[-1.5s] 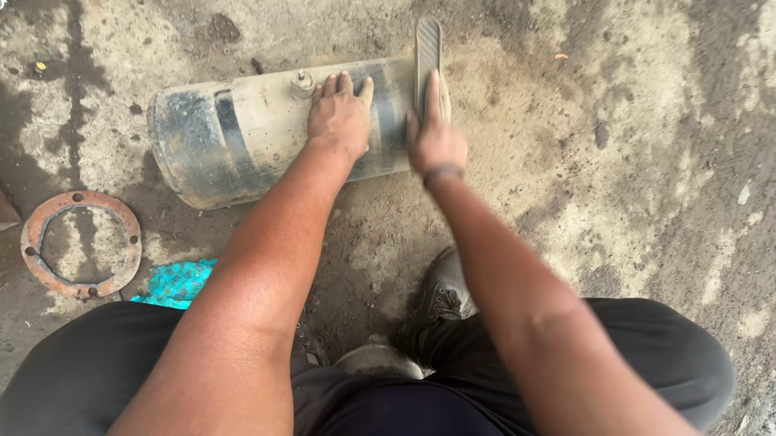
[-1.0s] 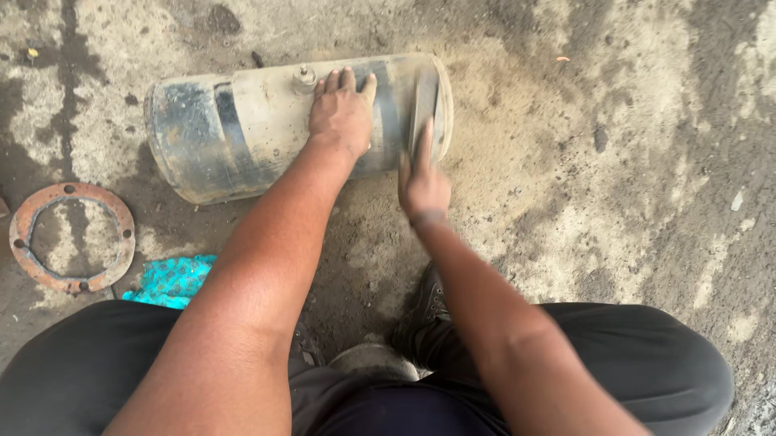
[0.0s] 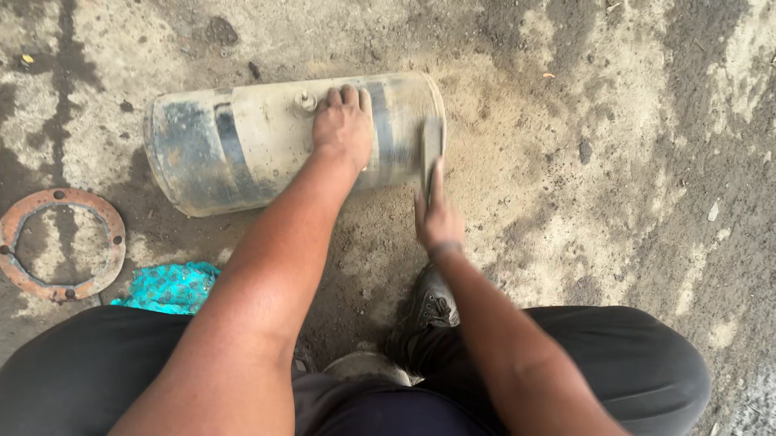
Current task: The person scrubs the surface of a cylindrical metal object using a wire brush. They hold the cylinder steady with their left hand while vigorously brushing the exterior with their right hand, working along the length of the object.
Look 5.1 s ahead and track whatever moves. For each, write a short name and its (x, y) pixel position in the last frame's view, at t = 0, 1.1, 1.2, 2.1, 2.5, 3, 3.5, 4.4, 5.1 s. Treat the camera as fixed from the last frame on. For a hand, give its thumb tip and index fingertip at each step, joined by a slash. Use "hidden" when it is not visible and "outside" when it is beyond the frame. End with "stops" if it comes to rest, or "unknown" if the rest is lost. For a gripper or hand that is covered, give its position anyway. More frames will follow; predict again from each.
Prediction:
dusty metal cylinder tank: (295, 142) (300, 155) (297, 154) (297, 154) (294, 147) (301, 146) (311, 154) (299, 144) (293, 143)
wire brush: (432, 167) (438, 113) (435, 180) (429, 90) (421, 164) (432, 92) (430, 83) (438, 143) (435, 161)
left hand: (350, 140)/(353, 87) (361, 155)/(361, 99) (361, 155)/(362, 104) (360, 162)/(363, 113) (361, 183)/(358, 95) (364, 148)/(374, 92) (359, 165)/(375, 114) (353, 164)/(365, 91) (350, 150)/(364, 81)
right hand: (416, 188)/(443, 156) (421, 150)/(450, 115) (418, 197)/(448, 163) (420, 124)/(442, 85) (405, 188)/(435, 150) (417, 125)/(444, 89) (415, 99)/(441, 61) (422, 171)/(450, 128) (426, 188)/(451, 149)

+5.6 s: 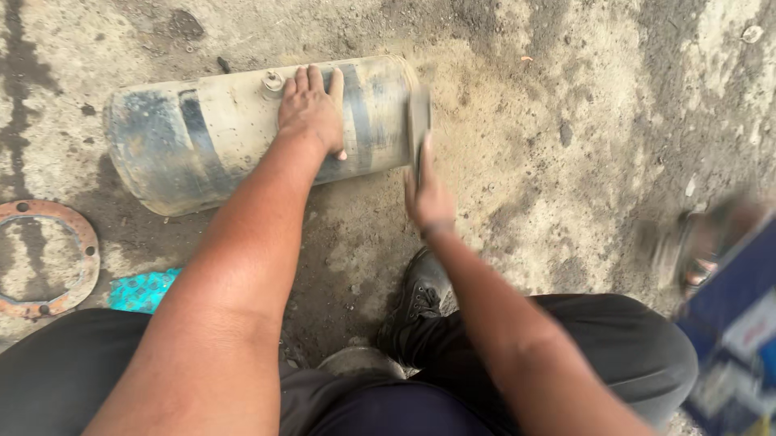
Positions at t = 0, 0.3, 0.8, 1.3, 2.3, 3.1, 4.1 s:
wire brush: (420, 139) (408, 79) (411, 90) (415, 120) (411, 174) (409, 73) (394, 185)
left hand: (340, 161)/(333, 67) (335, 162)/(330, 68) (335, 163)/(332, 67) (328, 149)/(336, 63) (316, 135)/(339, 66) (328, 144)/(336, 73) (324, 140)/(341, 66)
right hand: (406, 168)/(434, 132) (399, 123)/(420, 86) (396, 128)/(420, 92) (398, 151)/(425, 118) (396, 189)/(421, 153) (392, 113)/(420, 77) (378, 195)/(404, 159)

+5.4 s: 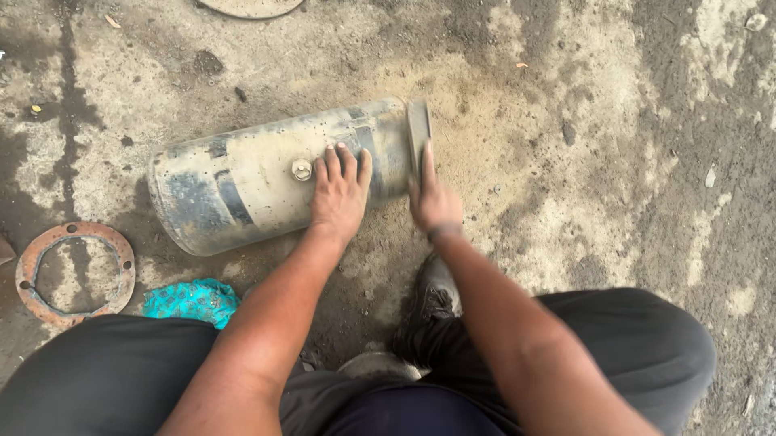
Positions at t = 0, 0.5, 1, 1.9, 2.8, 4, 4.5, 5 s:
dusty metal cylinder tank: (285, 176) (284, 194) (285, 189) (284, 173) (264, 167) stops
wire brush: (421, 147) (427, 170) (428, 144) (433, 142) (406, 152) (400, 108) (404, 111) (390, 110)
left hand: (355, 185)/(361, 147) (377, 220)/(350, 130) (374, 209)/(351, 119) (363, 197)/(350, 110) (371, 185)/(342, 97) stops
right hand: (409, 182)/(433, 146) (417, 202)/(441, 163) (426, 174)/(437, 139) (424, 168)/(443, 136) (411, 182)/(418, 140) (388, 132)/(405, 94) (398, 131)/(409, 100) (387, 136)/(397, 103)

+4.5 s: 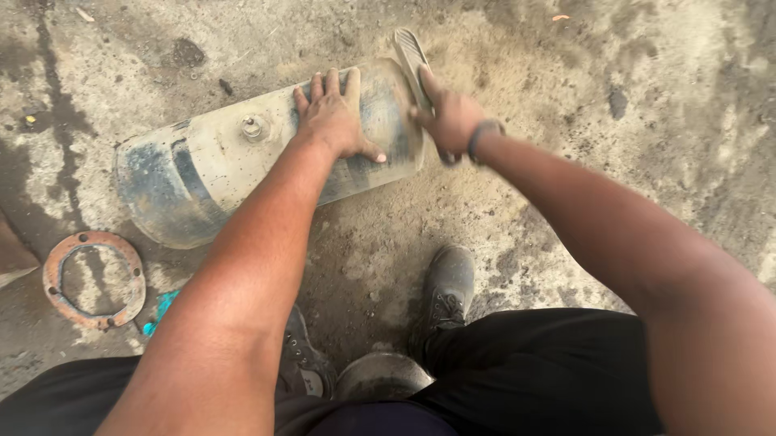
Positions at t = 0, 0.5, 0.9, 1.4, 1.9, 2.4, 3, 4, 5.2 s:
wire brush: (421, 82) (403, 83) (429, 138) (433, 161) (435, 161) (436, 165) (417, 71) (441, 92) (428, 179)
left hand: (385, 166)/(350, 67) (386, 167)/(348, 68) (388, 165)/(355, 70) (389, 165)/(352, 69) (385, 162)/(350, 67) (388, 157)/(360, 66) (396, 159)/(368, 57) (391, 161)/(367, 59) (389, 164)/(376, 59)
right hand: (412, 108)/(428, 68) (399, 116)/(414, 72) (430, 175)/(442, 125) (431, 192)/(439, 143) (433, 194)/(444, 145) (426, 198)/(442, 144) (417, 118)/(432, 65) (426, 128)/(453, 91) (416, 191)/(438, 153)

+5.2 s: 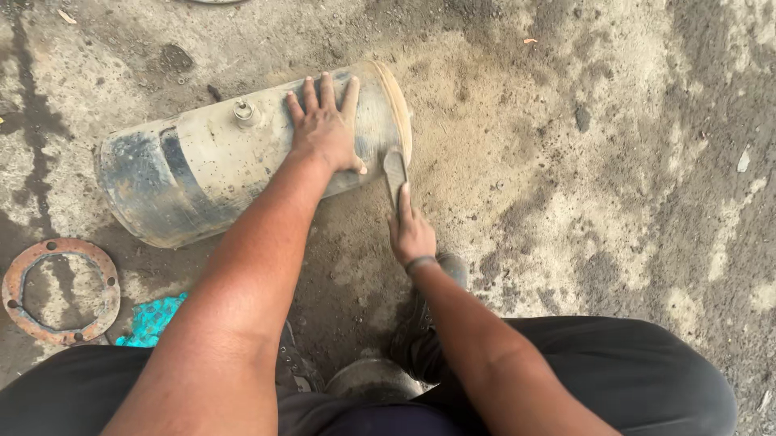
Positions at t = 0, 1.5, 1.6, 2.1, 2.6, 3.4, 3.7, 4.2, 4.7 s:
dusty metal cylinder tank: (253, 154) (250, 155) (251, 154) (262, 166) (271, 182) (260, 182) (275, 184) (274, 183) (275, 192)
wire brush: (399, 191) (413, 148) (414, 178) (418, 158) (414, 119) (423, 153) (409, 101) (397, 100) (400, 107)
left hand: (363, 176)/(351, 74) (364, 176)/(351, 74) (365, 176)/(352, 74) (373, 179)/(350, 98) (373, 202)/(352, 114) (376, 198)/(346, 105) (381, 208)/(359, 117) (382, 204)/(359, 112) (364, 196)/(367, 117)
right hand: (387, 202)/(409, 167) (396, 178)/(422, 142) (397, 197)/(424, 163) (406, 192)/(428, 154) (405, 152)/(424, 115) (420, 181)/(435, 145) (405, 120)/(412, 98) (388, 115)/(399, 84) (387, 116)/(397, 101)

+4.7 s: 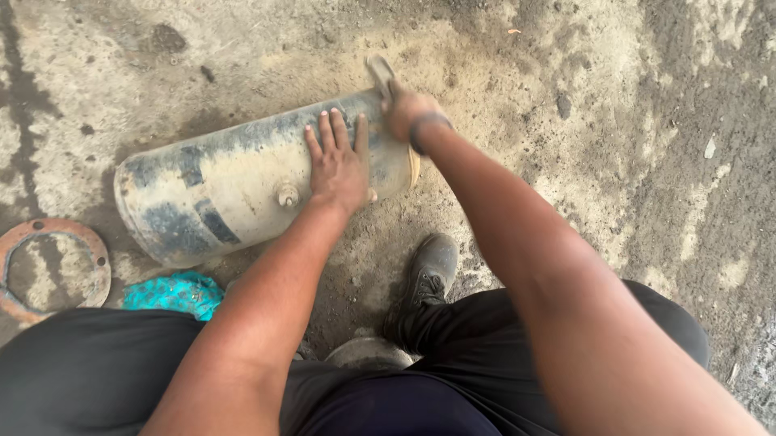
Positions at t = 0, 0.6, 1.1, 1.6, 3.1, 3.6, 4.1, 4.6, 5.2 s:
wire brush: (390, 91) (408, 89) (403, 81) (390, 84) (416, 132) (423, 143) (436, 148) (431, 141) (426, 154)
left hand: (355, 181)/(358, 100) (361, 184)/(356, 107) (360, 174)/(360, 99) (368, 174)/(358, 95) (376, 193)/(361, 108) (379, 193)/(352, 101) (379, 197)/(354, 105) (377, 182)/(348, 84) (375, 177)/(347, 81)
right hand: (377, 99)/(387, 84) (397, 95)/(406, 75) (397, 99)/(404, 72) (381, 95)/(389, 65) (429, 156)/(427, 121) (427, 166)/(436, 135) (437, 174)/(444, 139) (431, 171)/(439, 132) (419, 180)/(434, 137)

